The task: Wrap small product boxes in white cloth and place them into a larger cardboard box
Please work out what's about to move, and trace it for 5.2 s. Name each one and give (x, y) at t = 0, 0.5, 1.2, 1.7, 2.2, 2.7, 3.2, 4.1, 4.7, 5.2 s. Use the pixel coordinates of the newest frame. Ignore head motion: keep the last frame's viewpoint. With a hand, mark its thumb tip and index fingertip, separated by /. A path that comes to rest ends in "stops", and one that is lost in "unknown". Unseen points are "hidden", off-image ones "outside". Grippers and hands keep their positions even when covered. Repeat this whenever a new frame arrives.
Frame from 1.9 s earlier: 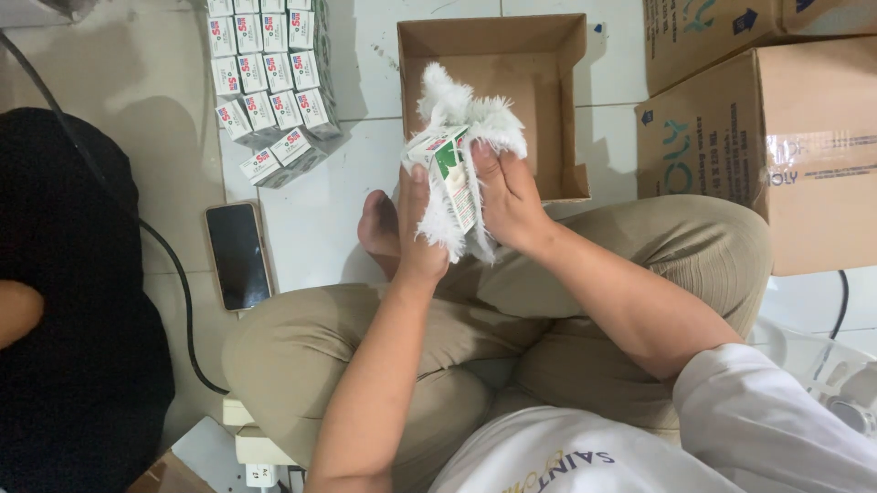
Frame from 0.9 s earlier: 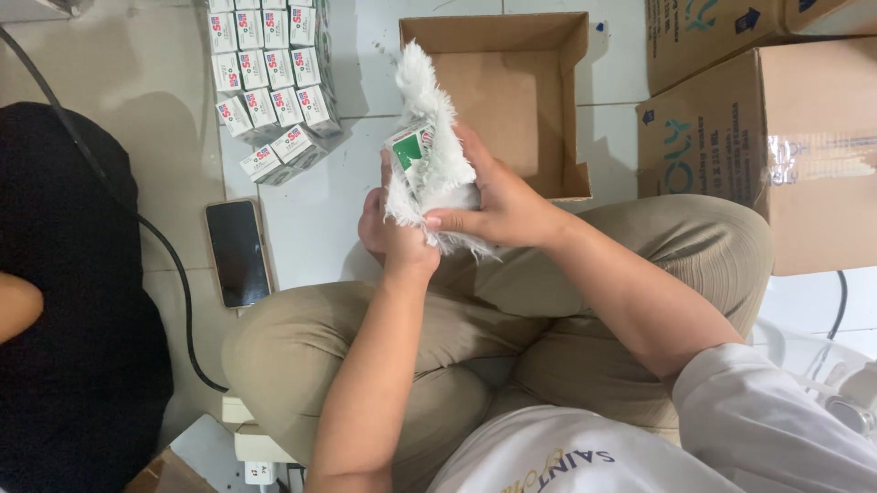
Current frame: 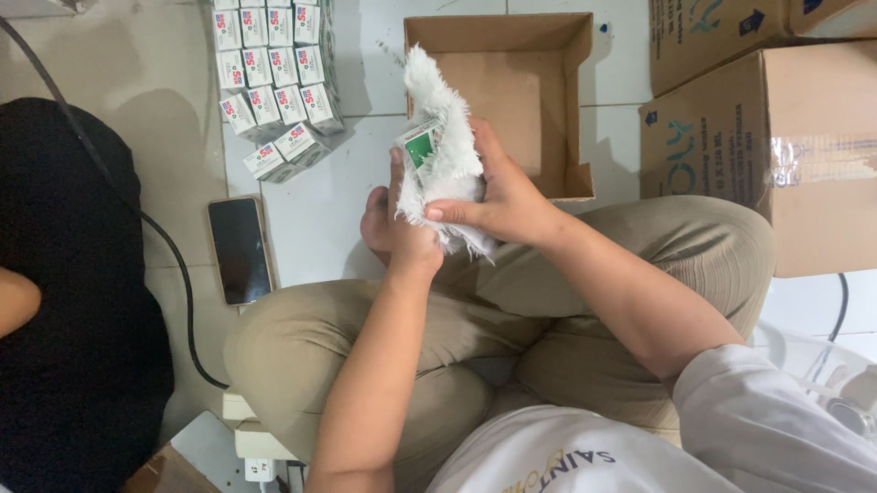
fluffy white cloth: (441, 159) (456, 151) (484, 136) (468, 133) (473, 128) (496, 125) (478, 128) (450, 147) (454, 153) (469, 122)
small green and white carton: (422, 155) (441, 159) (468, 136) (444, 150) (439, 140) (456, 152) (474, 134) (489, 131) (486, 140) (479, 138)
left hand: (401, 146)/(415, 191) (392, 154)/(426, 157) (459, 179)/(456, 136) (437, 177)/(444, 145) (453, 163)/(448, 123) (452, 162)/(472, 146) (424, 167)/(409, 136) (359, 159)/(399, 119) (371, 163)/(411, 127) (470, 179)/(449, 156)
right hand: (426, 213)/(443, 121) (456, 164)/(447, 154) (491, 107)/(467, 143) (463, 147)/(465, 163) (450, 157)/(472, 137) (486, 123)/(484, 124) (526, 99)/(485, 102) (522, 90)/(474, 108) (517, 95)/(475, 111) (502, 99)/(482, 110)

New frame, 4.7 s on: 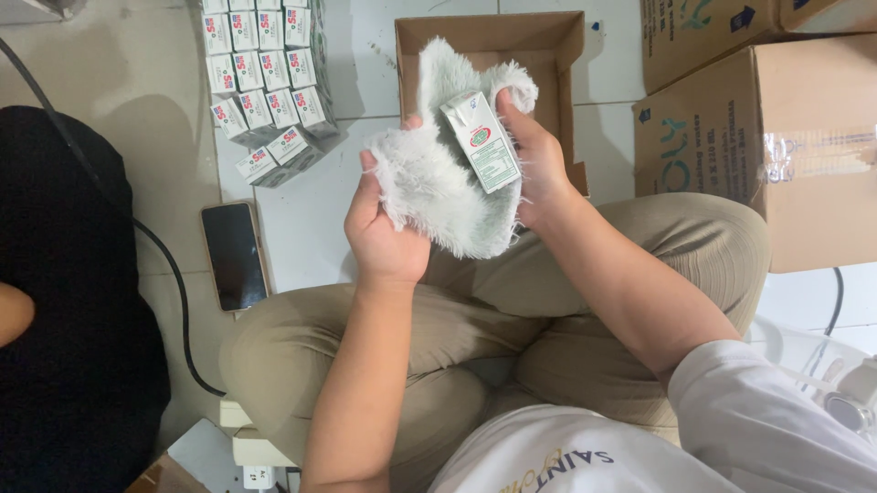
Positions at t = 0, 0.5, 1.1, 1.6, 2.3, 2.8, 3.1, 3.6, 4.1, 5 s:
fluffy white cloth: (451, 155) (466, 123) (468, 124) (471, 124) (477, 126) (464, 130) (453, 150) (421, 151) (413, 166) (443, 155)
small green and white carton: (482, 141) (476, 140) (476, 139) (475, 137) (478, 131) (463, 133) (444, 144) hidden hidden (402, 175)
left hand: (367, 165)/(407, 128) (467, 180)/(446, 158) (428, 182)/(429, 165) (428, 188)/(428, 142) (445, 175)/(448, 147) (460, 201)/(445, 157) (462, 190)/(453, 185) (395, 185)/(416, 173) (399, 176)/(411, 149) (386, 152)/(400, 143)
right hand: (513, 96)/(472, 112) (498, 100)/(479, 111) (501, 97)/(484, 110) (505, 94)/(489, 110) (508, 104)/(486, 101) (483, 104)/(473, 118) (457, 136)/(456, 146) (448, 193)/(422, 127) (431, 210)/(407, 148) (508, 129)/(500, 156)

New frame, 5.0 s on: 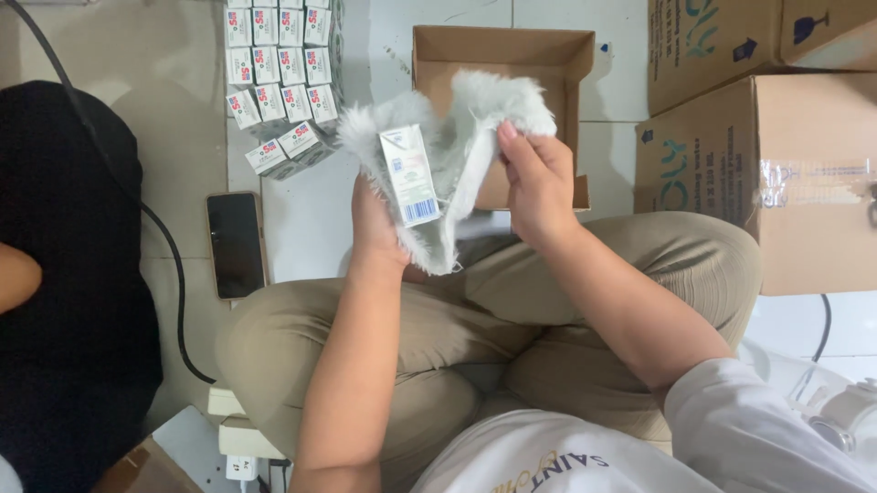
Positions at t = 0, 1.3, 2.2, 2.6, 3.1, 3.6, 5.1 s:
fluffy white cloth: (449, 157) (473, 171) (475, 184) (507, 172) (482, 179) (493, 166) (520, 222)
small green and white carton: (408, 174) (476, 193) (471, 187) (493, 159) (477, 180) (481, 150) (518, 222)
left hand: (395, 149)/(407, 143) (482, 196)/(440, 155) (462, 240)/(423, 154) (543, 263)/(483, 164) (478, 204)/(458, 130) (524, 252)/(475, 144) (507, 192)/(503, 172)
right hand: (513, 136)/(504, 162) (491, 121)/(469, 151) (484, 173)/(480, 136) (499, 140)/(500, 99) (493, 159)/(497, 126) (498, 140)/(490, 124) (539, 190)/(541, 158)

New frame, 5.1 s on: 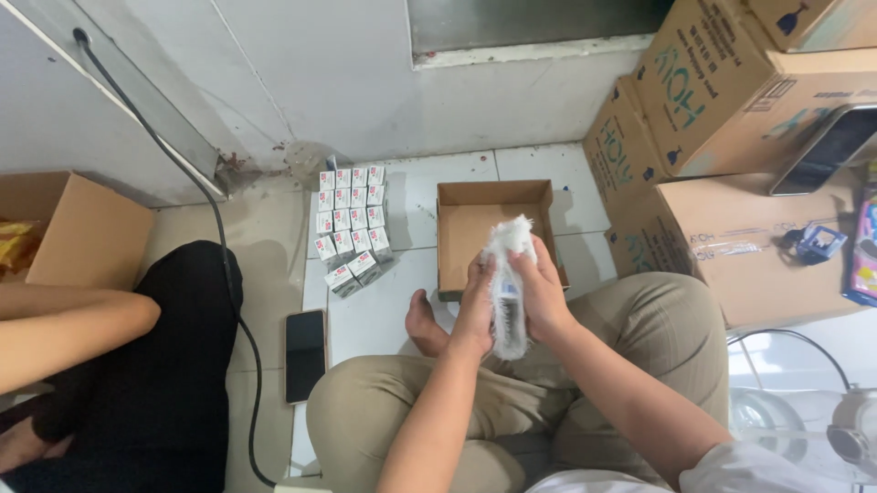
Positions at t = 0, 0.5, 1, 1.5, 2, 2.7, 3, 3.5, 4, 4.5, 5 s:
fluffy white cloth: (508, 281) (509, 235) (519, 229) (516, 217) (484, 226) (477, 236) (479, 240) (480, 239) (482, 242) (482, 242) (486, 235)
small green and white carton: (507, 281) (508, 242) (520, 244) (500, 230) (491, 235) (485, 244) (484, 249) (488, 248) (492, 255) (493, 256) (499, 257)
left hand: (493, 257)/(491, 249) (479, 210)/(489, 208) (527, 225)/(506, 217) (480, 217)/(492, 218) (495, 237)/(485, 222) (477, 224)/(475, 220) (482, 229)/(477, 226) (493, 232)/(485, 225) (495, 238)/(487, 224) (496, 238)/(488, 223) (506, 245)/(497, 229)
right hand: (516, 253)/(514, 234) (508, 206)/(505, 187) (524, 203)/(520, 192) (543, 171)/(534, 178) (501, 197)/(490, 190) (496, 200)/(478, 204) (486, 214)/(477, 218) (485, 215)/(467, 201) (484, 221)/(466, 206) (487, 221)/(468, 206) (504, 217)/(487, 213)

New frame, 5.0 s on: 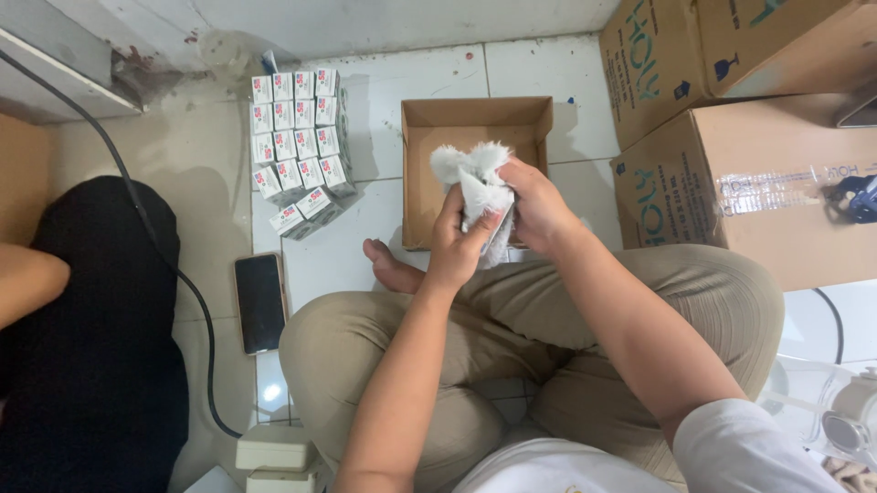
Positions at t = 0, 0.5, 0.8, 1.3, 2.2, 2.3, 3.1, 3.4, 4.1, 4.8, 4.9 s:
fluffy white cloth: (477, 194) (475, 176) (467, 187) (461, 182) (447, 177) (446, 174) (446, 184) (459, 190) (446, 187) (462, 190) (459, 193)
small green and white carton: (493, 222) (469, 196) (461, 203) (465, 213) hidden hidden hidden hidden (445, 189) (467, 196) (460, 197)
left hand: (502, 209)/(491, 186) (476, 198)/(462, 177) (438, 203)/(443, 185) (463, 198)/(446, 162) (478, 200)/(437, 174) (473, 204)/(440, 179) (472, 204)/(450, 165) (476, 217)/(473, 184) (469, 223)/(441, 173) (481, 222)/(473, 192) (482, 221)/(467, 192)
right hand: (500, 170)/(480, 163) (512, 157)/(497, 147) (497, 163)/(487, 166) (485, 168)/(465, 156) (476, 176)/(452, 166) (477, 179)/(456, 165) (470, 208)/(452, 158) (474, 190)/(455, 162) (469, 208)/(444, 148) (479, 169)/(472, 178) (475, 190)/(460, 171)

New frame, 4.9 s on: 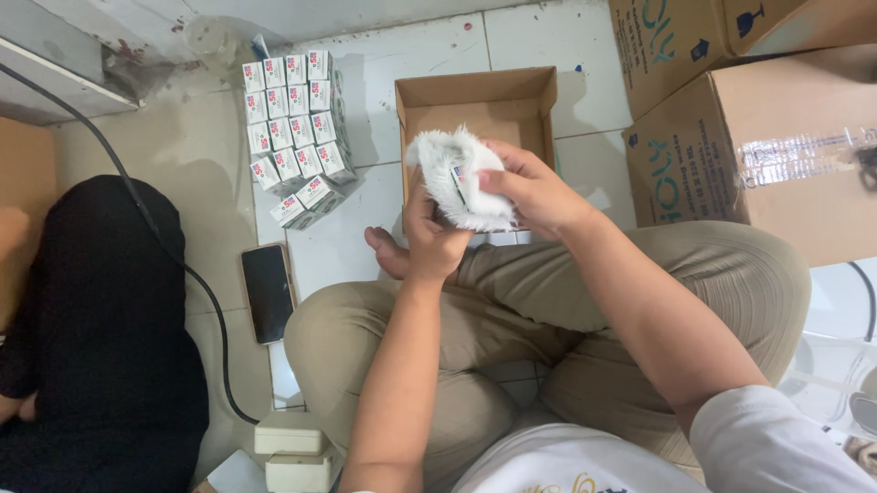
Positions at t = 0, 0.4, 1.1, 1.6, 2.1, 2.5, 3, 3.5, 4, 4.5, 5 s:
fluffy white cloth: (462, 179) (463, 183) (478, 177) (447, 174) (451, 179) (467, 150) (463, 167) (458, 160) (476, 158) (476, 183) (478, 158)
small green and white carton: (463, 183) (468, 187) (482, 181) (439, 184) (418, 175) (467, 153) (475, 166) hidden hidden hidden (497, 185)
left hand: (486, 208)/(470, 179) (485, 205)/(467, 181) (494, 226)/(482, 182) (412, 179)/(432, 166) (371, 182)/(383, 198) (458, 191)/(445, 148) (469, 202)/(453, 160) (443, 168)/(443, 159) (477, 183)/(461, 148) (461, 196)/(465, 166) (487, 197)/(457, 157)
right hand: (479, 176)/(463, 156) (503, 197)/(456, 151) (501, 138)/(487, 151) (469, 179)/(461, 109) (509, 129)/(495, 155) (539, 101)/(487, 107) (499, 139)/(479, 120) (475, 158)/(466, 163) (496, 145)/(487, 134) (472, 219)/(460, 172) (499, 126)/(490, 139)

